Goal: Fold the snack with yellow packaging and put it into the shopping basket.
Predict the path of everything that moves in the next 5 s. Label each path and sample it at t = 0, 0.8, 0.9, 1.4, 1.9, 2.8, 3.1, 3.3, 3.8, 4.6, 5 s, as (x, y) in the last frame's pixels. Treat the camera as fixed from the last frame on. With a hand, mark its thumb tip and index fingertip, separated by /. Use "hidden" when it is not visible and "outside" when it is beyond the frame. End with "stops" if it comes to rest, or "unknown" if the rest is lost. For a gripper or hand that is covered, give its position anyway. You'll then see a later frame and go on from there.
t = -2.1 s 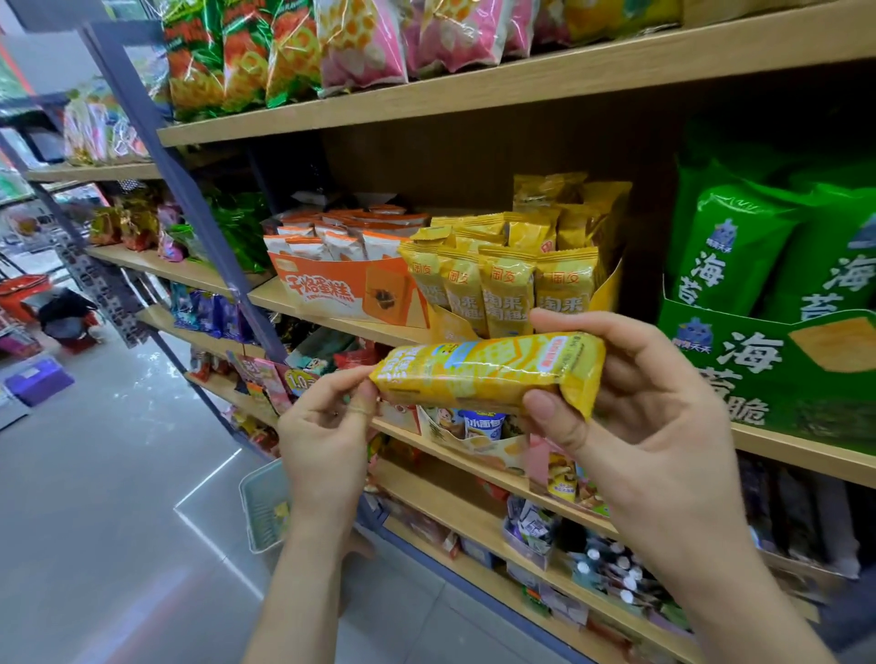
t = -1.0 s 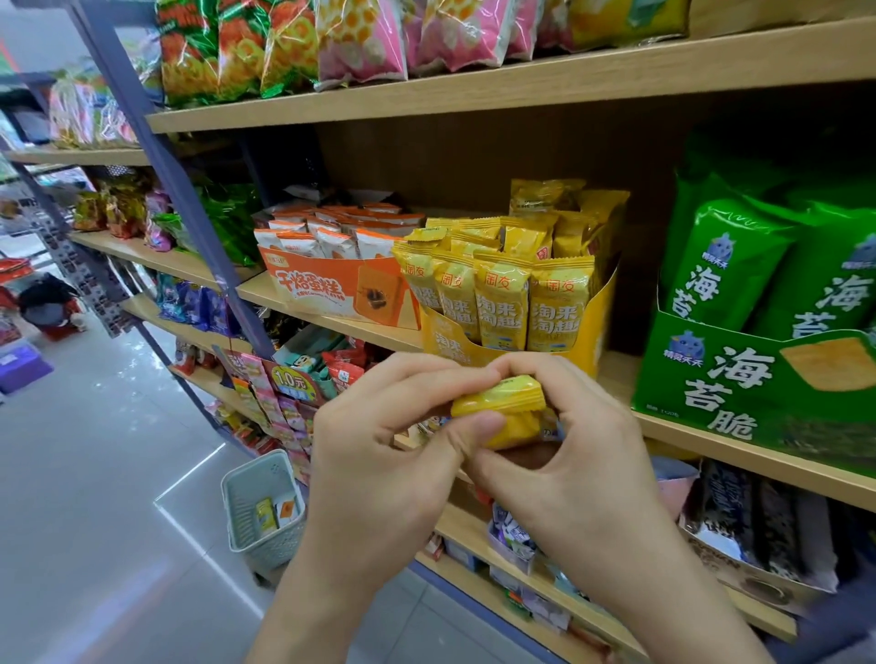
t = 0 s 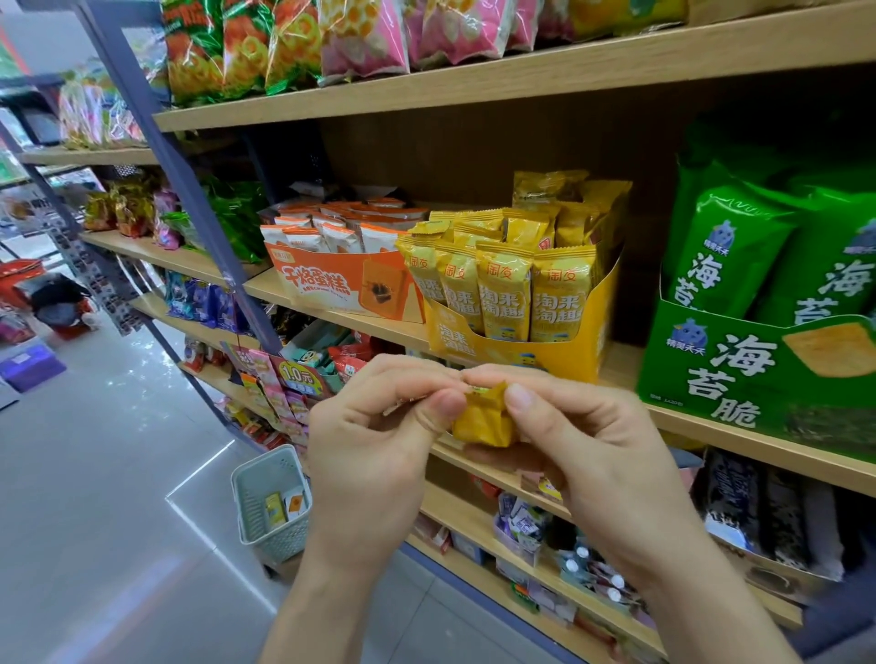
yellow wafer snack pack: (483, 415) (509, 377) (513, 382) (537, 392) (578, 405) (680, 60) (577, 201) (565, 230) (572, 243) hidden hidden
yellow wafer snack pack: hidden hidden hidden hidden hidden hidden hidden hidden hidden (529, 235) (453, 101)
left hand: (462, 386)/(468, 376) (407, 423)/(388, 406) (408, 429)/(390, 414) (430, 450)/(433, 424) (535, 518)/(540, 441) (561, 267)/(582, 253) (542, 266)/(560, 268) (544, 266)/(562, 261) (543, 311)/(550, 266) (539, 221)/(547, 204) outside
right hand: (506, 396)/(466, 376) (576, 349)/(600, 303) (585, 370)/(608, 310) (570, 384)/(621, 302) (604, 363)/(627, 291) outside (587, 178)/(583, 141) (561, 230)/(552, 211) (572, 238)/(568, 220) (539, 252)/(539, 225) (500, 222)/(546, 150)

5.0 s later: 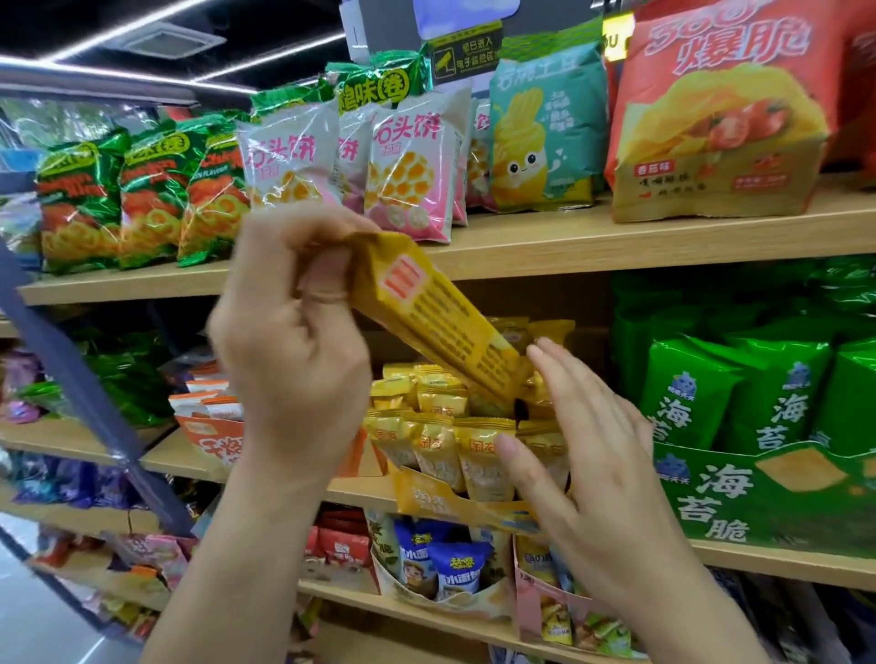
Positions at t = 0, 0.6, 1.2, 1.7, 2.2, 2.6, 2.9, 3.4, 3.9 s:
yellow wafer snack pack: (438, 315) (250, 475) (244, 538) outside (261, 599) (251, 605) outside (268, 576) (208, 591)
left hand: (320, 233)/(344, 228) (173, 369)/(150, 319) (203, 418)/(243, 413) (233, 525)/(235, 508) (227, 566)/(209, 525) (200, 575)/(179, 542) (164, 599)/(181, 553) (220, 561)/(221, 507) (174, 559)/(174, 513)
right hand: (504, 424)/(523, 336) (229, 628)/(273, 457) (240, 635)/(259, 545) (208, 615)/(262, 516) (202, 616)/(227, 528) (197, 629)/(215, 546) outside/(210, 510) (219, 587)/(265, 499) (184, 654)/(200, 525)

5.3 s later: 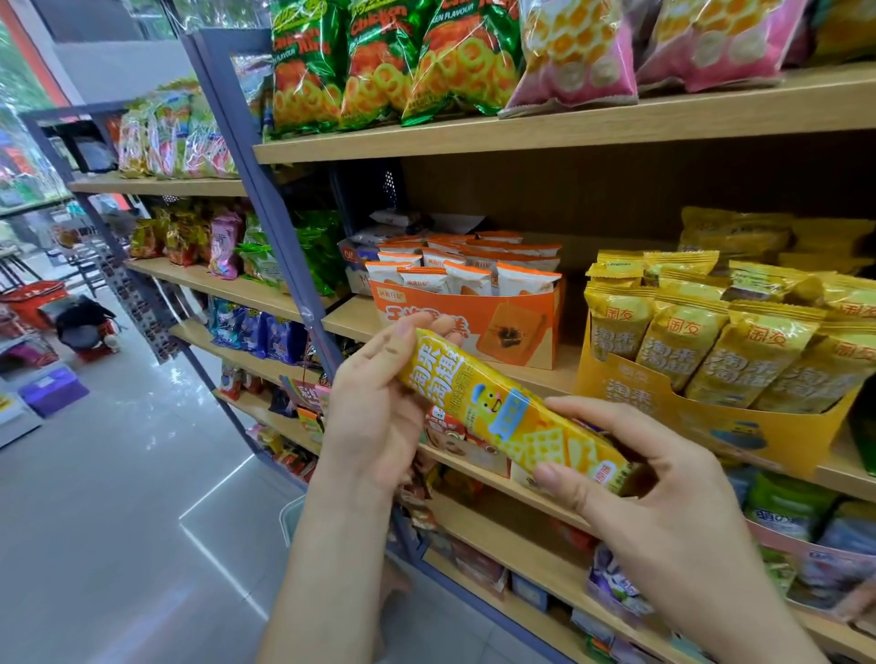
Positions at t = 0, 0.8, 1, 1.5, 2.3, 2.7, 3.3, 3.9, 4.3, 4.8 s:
yellow wafer snack pack: (513, 418) (576, 439) (593, 443) (611, 451) (576, 455) (536, 468) (530, 475) (540, 490) (541, 502) (539, 458)
left hand: (409, 325)/(436, 318) (473, 437)/(479, 414) (520, 474)/(515, 413) (563, 452)/(581, 393) (567, 446)/(574, 397) (511, 417)/(527, 383) (496, 425)/(507, 408) (498, 432)/(511, 434) (503, 431)/(523, 425) (491, 421)/(506, 415)
right hand: (534, 483)/(534, 408) (664, 417)/(683, 410) (647, 422)/(671, 419) (600, 458)/(637, 448) (595, 429)/(583, 435) (532, 477)/(526, 381) (510, 474)/(494, 427) (510, 466)/(513, 432) (521, 438)/(519, 445) (510, 456)/(507, 434)

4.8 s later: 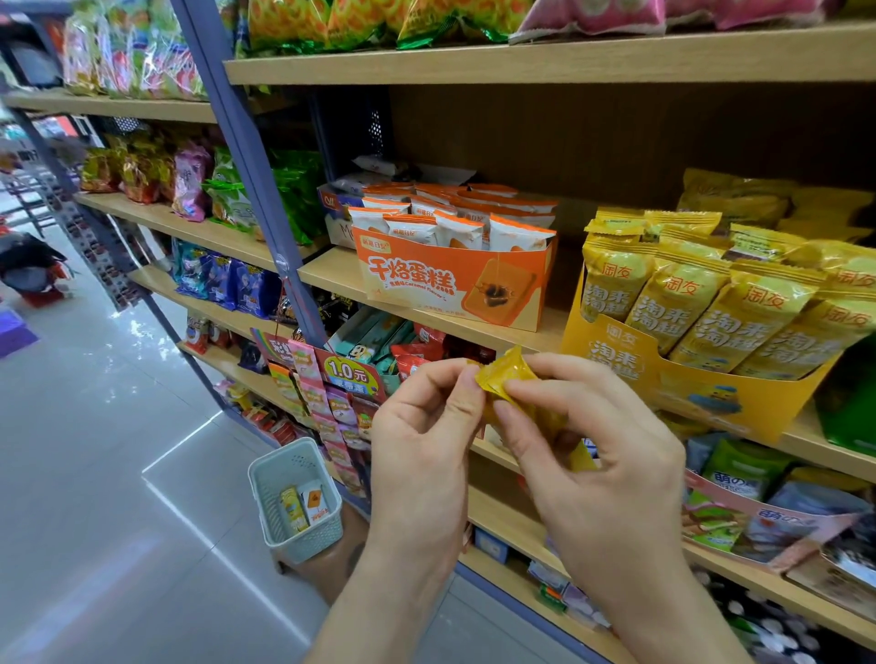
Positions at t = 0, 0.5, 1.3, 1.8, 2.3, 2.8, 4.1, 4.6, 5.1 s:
yellow wafer snack pack: (531, 408) (476, 391) (676, 322) outside outside (790, 221) (761, 256) stops
yellow wafer snack pack: hidden hidden hidden hidden hidden hidden (708, 207) (645, 253) (553, 320)
left hand: (484, 369)/(499, 363) (376, 323)/(400, 329) (603, 367)/(602, 331) outside (768, 289)/(754, 276) (783, 243)/(776, 243) (704, 151)/(712, 156) unknown
right hand: (501, 405)/(499, 382) (500, 438)/(521, 355) outside/(669, 327) outside outside (812, 203)/(820, 149) (750, 278)/(741, 290) unknown

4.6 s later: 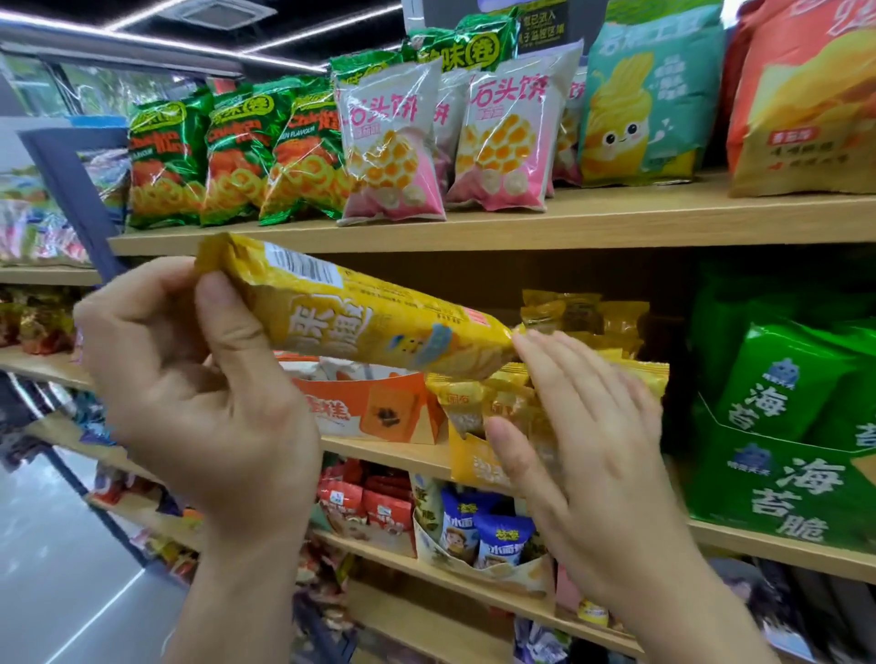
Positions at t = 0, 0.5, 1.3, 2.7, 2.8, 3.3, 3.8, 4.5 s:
yellow wafer snack pack: (444, 403) (340, 499) (403, 518) (415, 530) (411, 566) (405, 535) (406, 535) (349, 591)

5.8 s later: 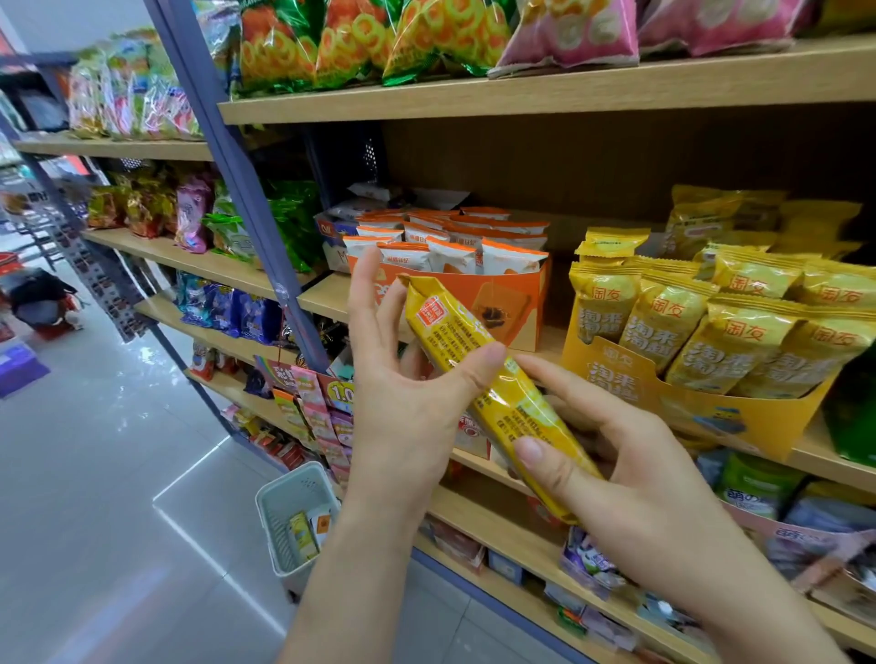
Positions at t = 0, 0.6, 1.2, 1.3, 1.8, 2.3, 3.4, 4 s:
yellow wafer snack pack: (500, 397) (543, 446) (568, 418) (547, 438) (534, 461) (525, 496) (565, 498) (579, 491)
left hand: (509, 358)/(386, 240) (513, 447)/(498, 393) (563, 438)/(560, 404) (574, 418)/(549, 400) (556, 372)/(553, 381) (536, 361)/(538, 408) (548, 398)/(563, 365) (559, 383)/(552, 388)
right hand: (516, 449)/(504, 351) (552, 454)/(540, 369) (602, 345)/(616, 286) (574, 366)/(591, 300) (564, 393)/(592, 343) (536, 411)/(545, 342) (547, 451)/(538, 403) (544, 434)/(526, 392)

